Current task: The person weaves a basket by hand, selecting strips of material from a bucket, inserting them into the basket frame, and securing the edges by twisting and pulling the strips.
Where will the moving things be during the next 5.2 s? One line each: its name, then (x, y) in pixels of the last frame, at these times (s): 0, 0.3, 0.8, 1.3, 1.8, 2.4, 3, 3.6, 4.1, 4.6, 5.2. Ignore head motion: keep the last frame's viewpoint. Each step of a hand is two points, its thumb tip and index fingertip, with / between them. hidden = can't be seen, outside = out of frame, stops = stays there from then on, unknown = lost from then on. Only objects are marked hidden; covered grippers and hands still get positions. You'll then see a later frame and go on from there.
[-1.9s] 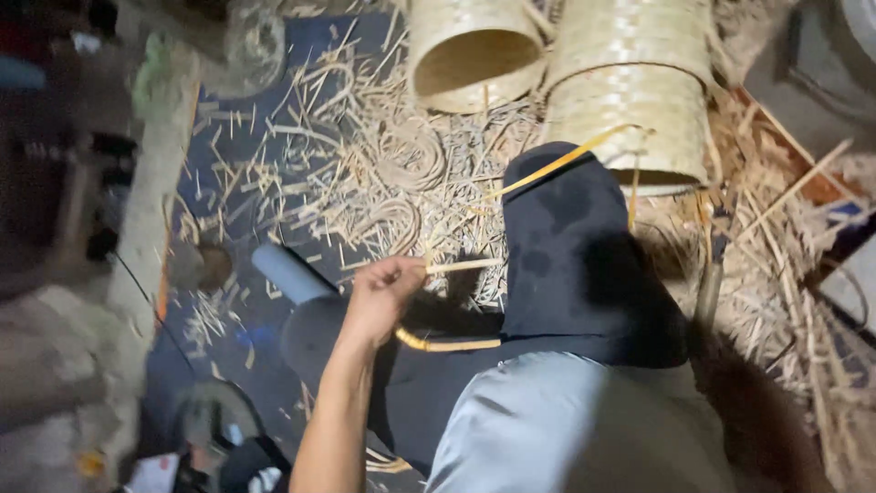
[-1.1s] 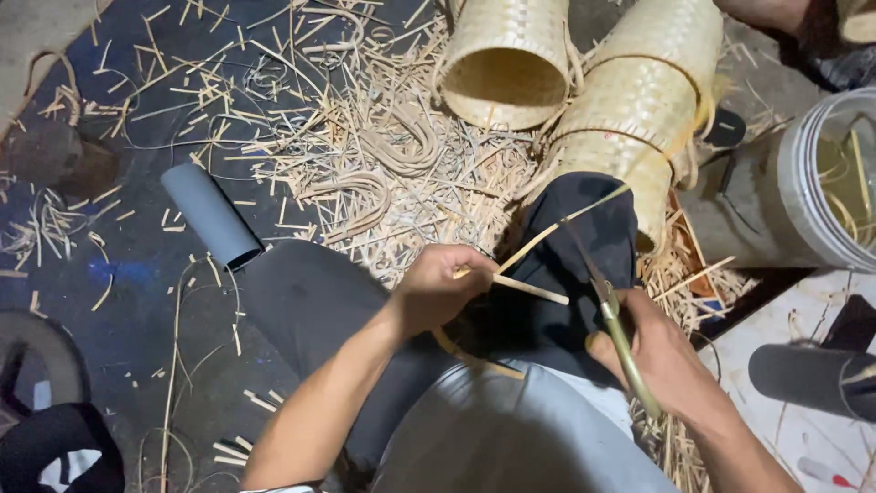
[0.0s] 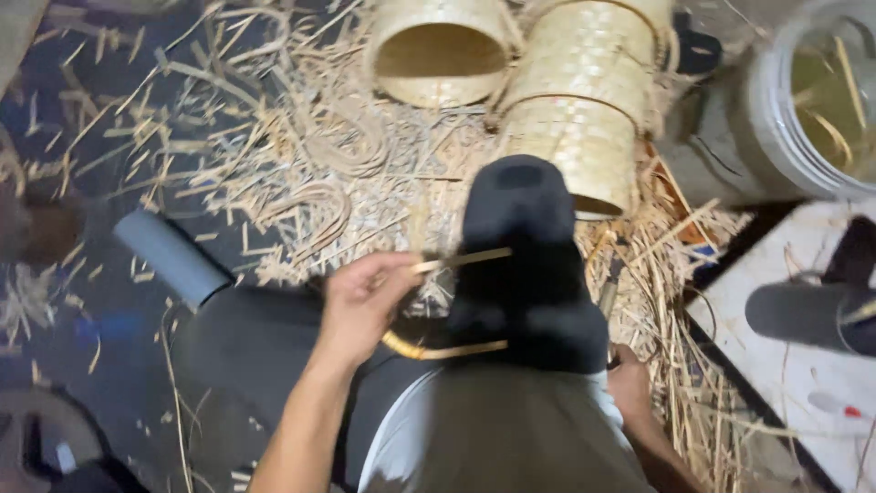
U-shaped rattan handle with yellow wrapping: (397, 340) (407, 330) (419, 339) (424, 370) (427, 365) stops
large metal scissors: (613, 359) (674, 321) (737, 305) (698, 307) stops
left hand: (412, 273)/(417, 260) (410, 265)/(417, 260) (424, 274)/(430, 266) (438, 306)/(449, 304) (426, 309)/(438, 300) (429, 311)/(437, 301) (431, 314)/(441, 304) (431, 318)/(438, 305) (436, 320)/(446, 306) stops
right hand: (594, 354)/(609, 347) (671, 331)/(691, 336) (716, 318)/(727, 319) (445, 300)/(437, 286) (449, 246)/(447, 233) (454, 312)/(444, 280) (468, 286)/(450, 298) (467, 300)/(475, 301) (471, 300)/(459, 302) (477, 301)/(485, 302) (464, 330)/(456, 281)

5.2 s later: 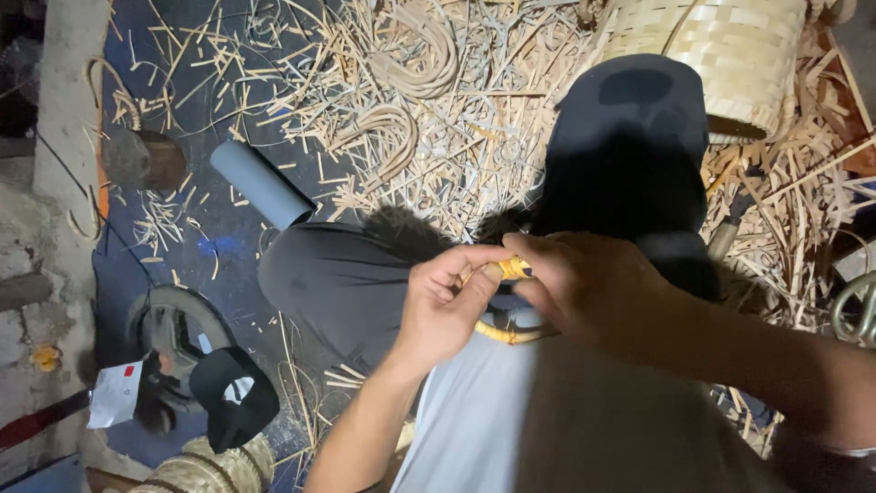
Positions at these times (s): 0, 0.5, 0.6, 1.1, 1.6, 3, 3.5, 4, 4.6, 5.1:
U-shaped rattan handle with yellow wrapping: (485, 326) (483, 330) (482, 329) (478, 328) (480, 329) (534, 245) (533, 206) (530, 206) (555, 214) (489, 223)
left hand: (495, 272)/(509, 257) (497, 279)/(507, 263) (495, 278)/(507, 262) (490, 277)/(502, 264) (491, 277)/(503, 262) (549, 252)/(558, 215) (517, 214)/(527, 185) (518, 218)/(523, 191) (546, 222)/(555, 198) (467, 212)/(484, 189)
right hand: (525, 292)/(520, 239) (534, 284)/(540, 272) (534, 281)/(540, 272) (526, 285)/(509, 272) (513, 239)/(535, 249) (578, 231)/(581, 236) (568, 241)/(568, 202) (556, 224)/(553, 203) (570, 240)/(565, 218) (518, 224)/(514, 209)

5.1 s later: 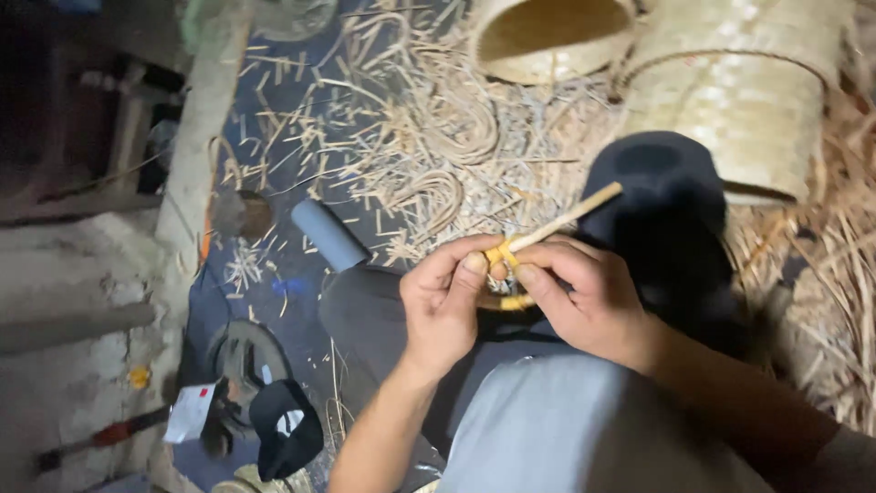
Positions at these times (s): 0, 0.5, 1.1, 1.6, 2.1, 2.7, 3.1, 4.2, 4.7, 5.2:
U-shaped rattan handle with yellow wrapping: (498, 267) (457, 279) (456, 250) (472, 233) (496, 245) (485, 348) (478, 374) (495, 401) (512, 407) (502, 394)
left hand: (479, 257)/(495, 238) (476, 278)/(463, 270) (482, 265)/(454, 268) (489, 256)/(465, 247) (502, 266)/(488, 249) (456, 380)/(478, 358) (441, 401)/(473, 379) (455, 433)/(499, 414) (460, 449)/(496, 424) (453, 435)/(478, 410)
right hand: (524, 269)/(520, 256) (508, 257)/(500, 255) (487, 269)/(473, 286) (504, 237)/(482, 242) (529, 239)/(516, 241) (494, 362)/(509, 350) (494, 393)/(501, 386) (515, 427)/(530, 409) (552, 434)/(530, 435) (515, 433)/(546, 405)

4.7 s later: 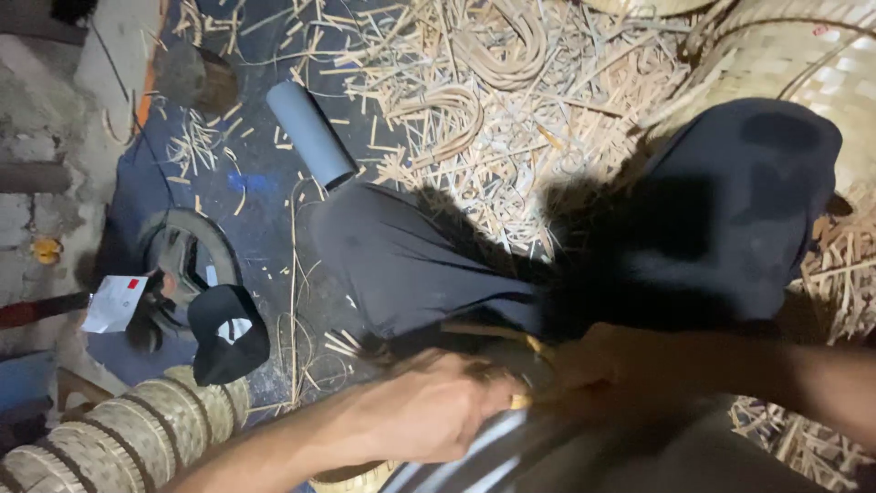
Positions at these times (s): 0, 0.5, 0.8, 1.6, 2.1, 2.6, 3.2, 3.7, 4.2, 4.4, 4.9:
U-shaped rattan handle with yellow wrapping: (531, 381) (522, 365) (536, 390) (549, 356) (552, 343) (541, 248) (541, 256) (506, 260) (562, 305) (556, 323) (527, 277)
left hand: (472, 414)/(512, 395) (466, 399)/(497, 378) (462, 463)/(505, 415) (498, 431)/(510, 413) (531, 373)/(506, 359) (550, 264)/(520, 217) (541, 273)/(523, 230) (463, 205)/(482, 202) (549, 263)/(548, 289) (546, 266)/(543, 303) (513, 268)/(523, 257)
right hand: (570, 415)/(543, 410) (526, 406)/(561, 384) (558, 450)/(581, 424) (572, 433)/(585, 413) (567, 389)/(563, 374) (564, 243)/(544, 249) (560, 256)/(563, 275) (500, 281)/(511, 277) (551, 333)/(562, 333) (552, 345)/(566, 346) (552, 266)/(560, 263)

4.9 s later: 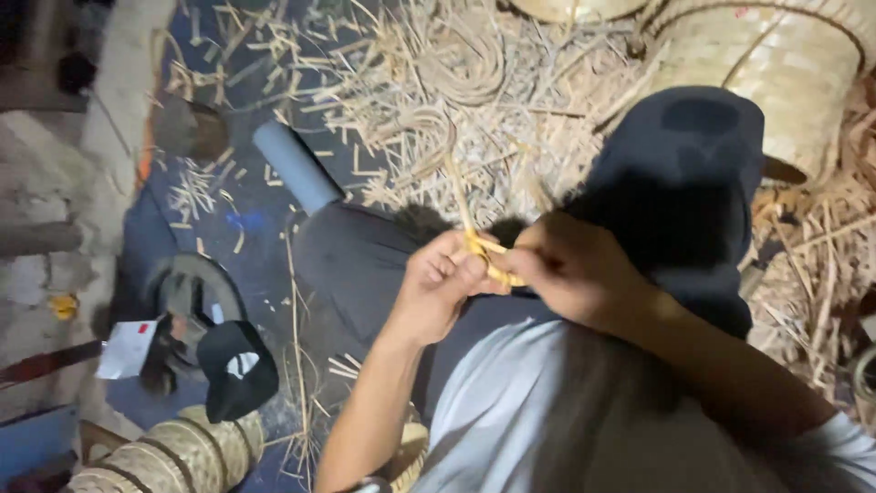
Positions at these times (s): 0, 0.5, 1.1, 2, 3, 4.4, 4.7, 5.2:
U-shaped rattan handle with yellow wrapping: (495, 270) (481, 240) (479, 256) (476, 232) (462, 248) (479, 259) (484, 260) (511, 268)
left hand: (480, 262)/(491, 251) (456, 250)/(467, 211) (466, 260)/(467, 223) (478, 259)/(470, 227) (474, 259)/(452, 234) (485, 265)/(465, 248) (496, 264)/(476, 251) (459, 244)/(472, 217)
right hand: (518, 257)/(526, 254) (516, 269)/(518, 254) (523, 283)/(526, 260) (498, 238)/(491, 227) (481, 258)/(479, 252) (502, 265)/(510, 263) (507, 263)/(520, 262) (529, 274)/(540, 269)

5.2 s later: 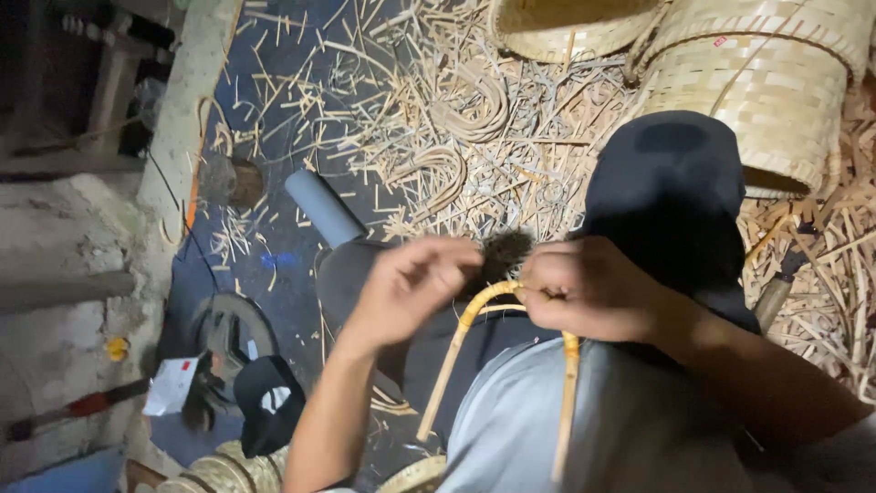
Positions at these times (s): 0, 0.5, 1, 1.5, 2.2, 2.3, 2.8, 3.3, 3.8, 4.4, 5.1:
U-shaped rattan handle with yellow wrapping: (509, 288) (573, 321) (540, 270) (560, 280) (659, 280) (621, 276) (565, 268) (535, 291) (511, 250) (527, 233) (671, 296)
left hand: (459, 267)/(469, 241) (531, 278)/(535, 269) (511, 247)/(513, 237) (534, 258)/(538, 246) (597, 262)/(600, 245) (568, 267)/(566, 248) (518, 261)/(517, 239) (500, 290)/(495, 277) (499, 254)/(489, 241) (486, 236)/(484, 221) (647, 265)/(663, 242)
right hand: (527, 292)/(536, 288) (560, 286)/(576, 291) (810, 382)/(804, 386) (710, 479)/(712, 483) (753, 407)/(758, 414) (763, 404)/(772, 412) (759, 428)/(781, 441) (756, 257)/(700, 243) (531, 252)/(513, 224) (632, 207)/(638, 175) (630, 466)/(614, 477)

